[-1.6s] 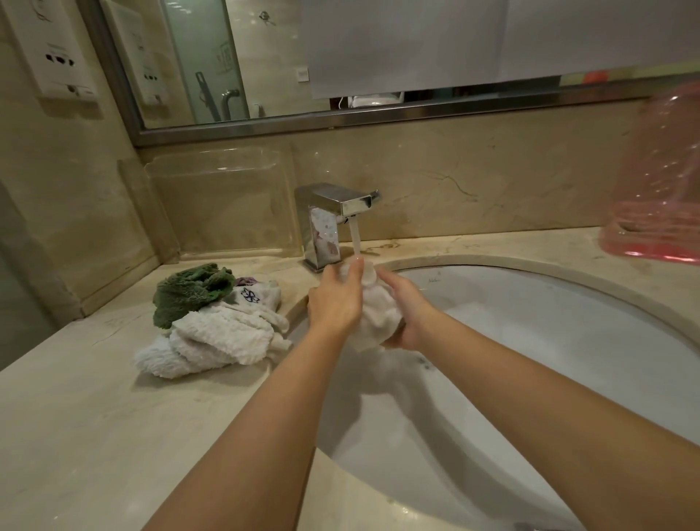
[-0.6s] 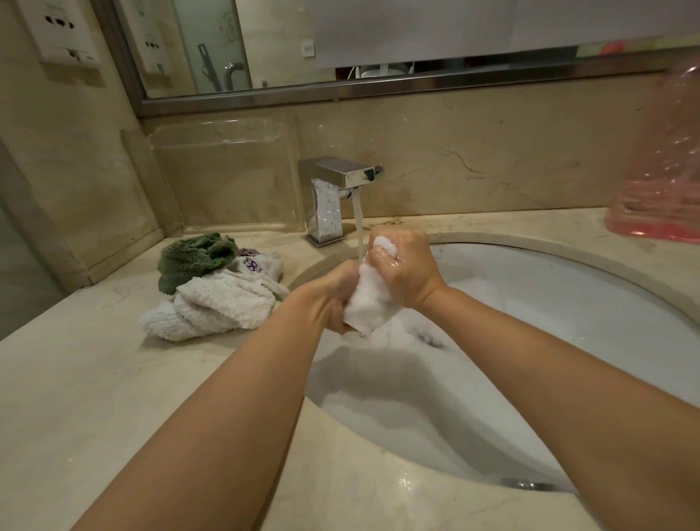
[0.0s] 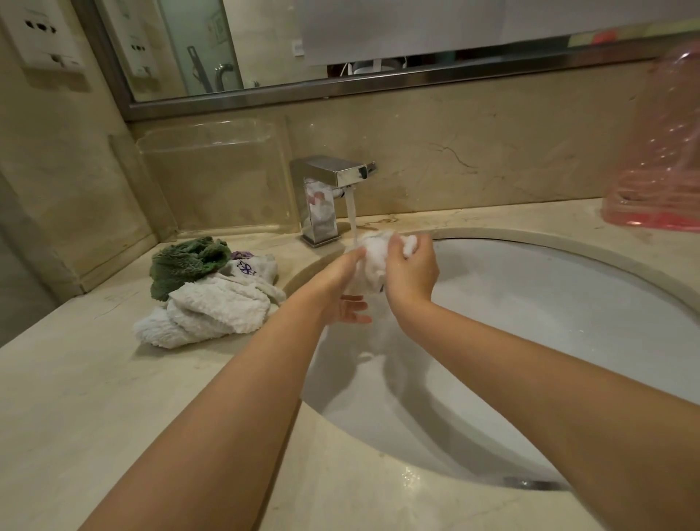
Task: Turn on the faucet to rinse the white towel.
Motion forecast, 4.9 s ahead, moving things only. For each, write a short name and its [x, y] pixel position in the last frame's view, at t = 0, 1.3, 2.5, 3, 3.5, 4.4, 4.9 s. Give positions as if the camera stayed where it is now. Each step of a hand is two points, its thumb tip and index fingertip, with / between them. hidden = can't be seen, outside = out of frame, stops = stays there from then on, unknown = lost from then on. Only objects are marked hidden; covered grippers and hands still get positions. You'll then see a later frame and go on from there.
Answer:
small white towel with dark mark: [377, 257] [361, 257] [354, 260] [353, 257] [340, 254] [363, 286] [376, 301]
left hand: [368, 249]/[362, 268] [354, 224]/[346, 227] [344, 238]/[373, 258] [343, 231]/[342, 247] [311, 240]/[327, 241] [338, 264]/[348, 261] [379, 236]/[393, 250]
right hand: [397, 234]/[400, 241] [352, 211]/[354, 241] [371, 225]/[386, 210] [359, 249]/[350, 266] [355, 223]/[355, 245] [382, 190]/[382, 164] [363, 214]/[363, 239]

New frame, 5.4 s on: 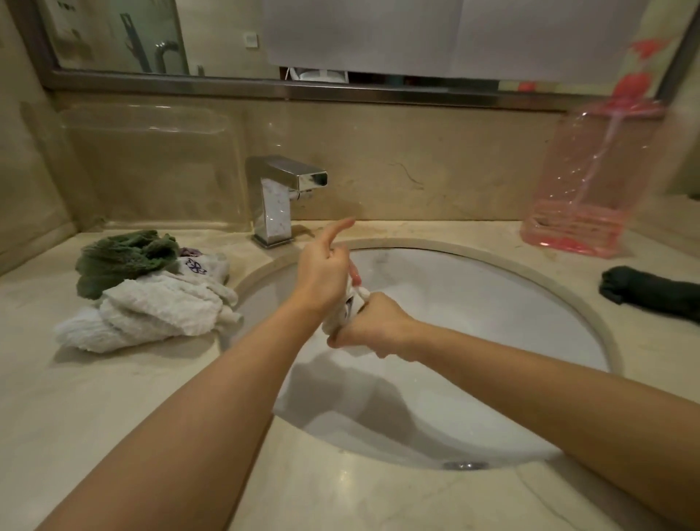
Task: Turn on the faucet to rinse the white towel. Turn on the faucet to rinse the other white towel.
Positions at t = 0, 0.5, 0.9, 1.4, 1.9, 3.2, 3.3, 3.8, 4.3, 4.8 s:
small white towel with dark mark: [346, 308] [350, 300] [442, 273] [552, 246] [565, 245] [552, 252] stops
white terry towel: [153, 310] [153, 310] [153, 310] [153, 310] [153, 310] [216, 334] [262, 327] [348, 279] [307, 298] [304, 278]
green cloth: [126, 259] [126, 259] [126, 259] [126, 259] [126, 259] [108, 264] [108, 273] [121, 335] stops
left hand: [338, 244]/[352, 216] [316, 254]/[342, 231] [460, 283]/[438, 237] [457, 342]/[474, 337] [440, 365]/[447, 369] [119, 295]/[154, 283] [133, 295]/[168, 298] [360, 263]/[307, 247] [275, 281]/[244, 276] [326, 265]/[267, 280]
right hand: [330, 343]/[341, 327] [341, 314]/[352, 293] [452, 308]/[482, 260] [546, 260]/[571, 215] [536, 264]/[554, 222] [269, 284]/[241, 284] [312, 292]/[288, 297] [362, 278]/[347, 282] [331, 290]/[321, 313] [341, 250]/[343, 259]

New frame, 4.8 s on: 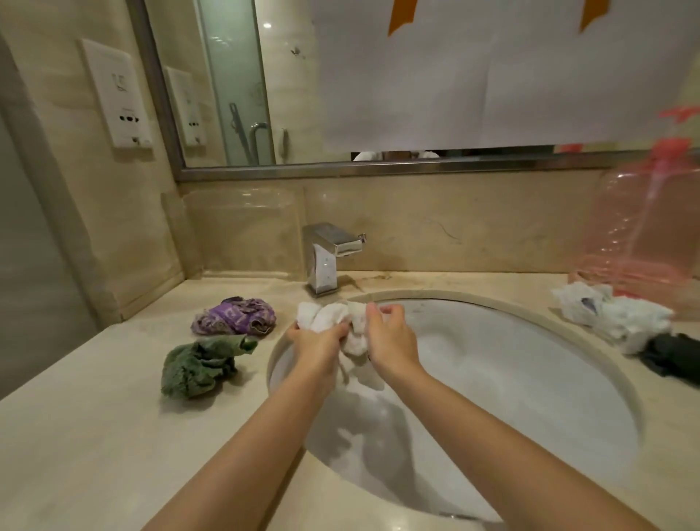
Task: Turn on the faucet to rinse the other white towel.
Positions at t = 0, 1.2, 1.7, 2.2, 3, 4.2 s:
white terry towel: [339, 325] [355, 323] [342, 318] [351, 318] [357, 355] [355, 340]
left hand: [358, 315]/[314, 323] [346, 300]/[341, 289] [332, 280]/[336, 286] [334, 279]/[342, 287] [356, 321]/[353, 319] [319, 273]/[338, 289]
right hand: [370, 303]/[375, 309] [355, 288]/[348, 299] [343, 277]/[337, 295] [366, 279]/[336, 301] [353, 279]/[344, 295] [374, 284]/[372, 297]

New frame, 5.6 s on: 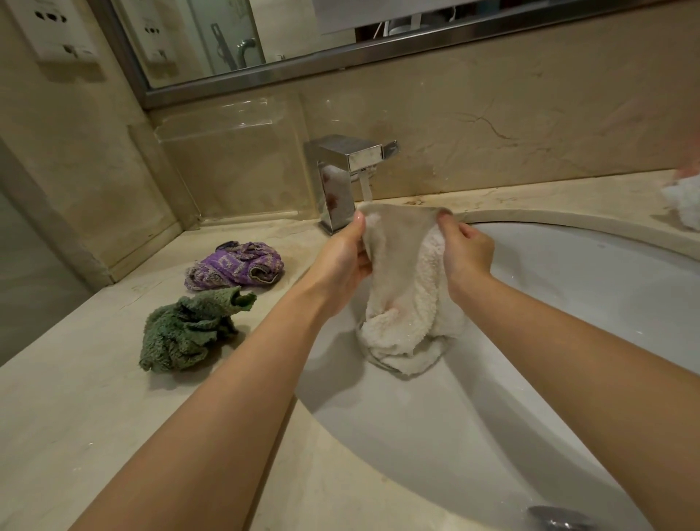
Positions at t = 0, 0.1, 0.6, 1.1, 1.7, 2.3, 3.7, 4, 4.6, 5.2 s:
white terry towel: [405, 287] [401, 287] [390, 289] [388, 298] [387, 292] [392, 291] [382, 289] [383, 296] [376, 296] [390, 292]
left hand: [359, 214]/[391, 226] [348, 213]/[379, 223] [320, 212]/[348, 222] [363, 228]/[363, 237] [335, 211]/[341, 227] [335, 220]/[340, 259] [319, 212]/[331, 233] [388, 242]/[362, 244] [340, 218]/[342, 229] [347, 218]/[352, 230]
right hand: [441, 209]/[439, 236] [435, 211]/[434, 237] [413, 210]/[414, 232] [387, 219]/[389, 237] [411, 217]/[422, 241] [413, 213]/[407, 230] [408, 204]/[413, 227] [383, 206]/[386, 218] [385, 241]/[409, 260] [397, 217]/[392, 224]

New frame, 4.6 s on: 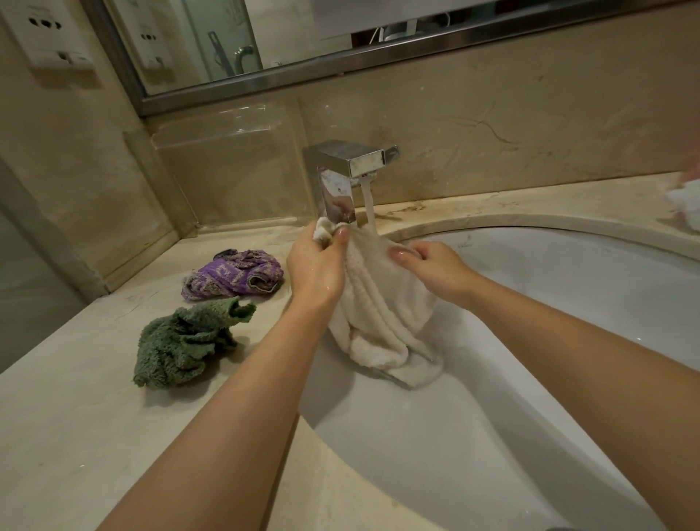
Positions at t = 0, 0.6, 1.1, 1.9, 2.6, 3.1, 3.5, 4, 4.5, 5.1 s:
white terry towel: [378, 304] [393, 300] [397, 289] [386, 291] [390, 293] [377, 293] [371, 291] [348, 289] [356, 292] [392, 293]
left hand: [342, 225]/[343, 236] [348, 225]/[353, 237] [360, 217]/[369, 230] [332, 217]/[338, 238] [383, 243]/[360, 245] [330, 216]/[334, 237] [315, 216]/[315, 229] [281, 215]/[281, 226] [304, 208]/[311, 212] [393, 232]/[403, 256]
right hand: [387, 247]/[412, 266] [399, 223]/[394, 230] [413, 197]/[438, 229] [382, 196]/[394, 212] [392, 204]/[407, 232] [391, 226]/[389, 228] [383, 213]/[387, 230] [374, 222]/[368, 226] [349, 242]/[349, 250] [373, 211]/[362, 235]

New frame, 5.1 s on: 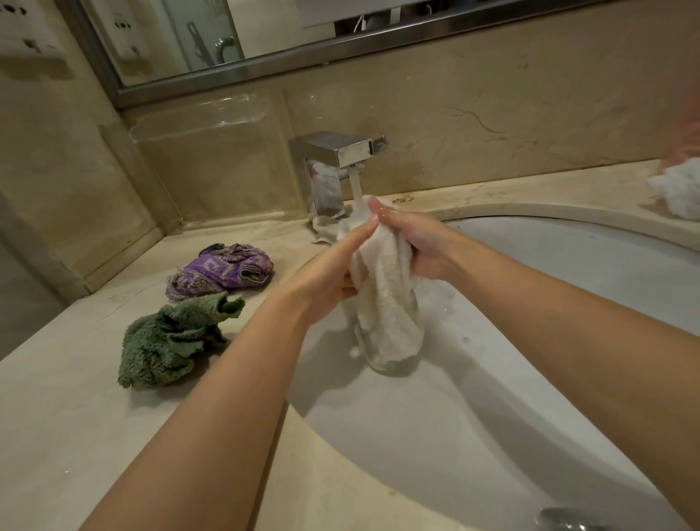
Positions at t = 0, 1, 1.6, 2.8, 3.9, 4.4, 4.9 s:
white terry towel: [383, 285] [365, 281] [347, 297] [362, 283] [377, 275] [381, 284] [382, 272]
left hand: [383, 223]/[393, 248] [331, 216]/[324, 226] [301, 213]/[302, 224] [328, 209]/[325, 220] [367, 244]/[360, 232] [359, 231]/[357, 223] [363, 228]/[350, 226]
right hand: [363, 203]/[352, 227] [382, 220]/[367, 228] [344, 223]/[327, 244] [360, 238]/[364, 230] [391, 218]/[404, 202] [355, 245]/[375, 226] [381, 215]/[398, 213]

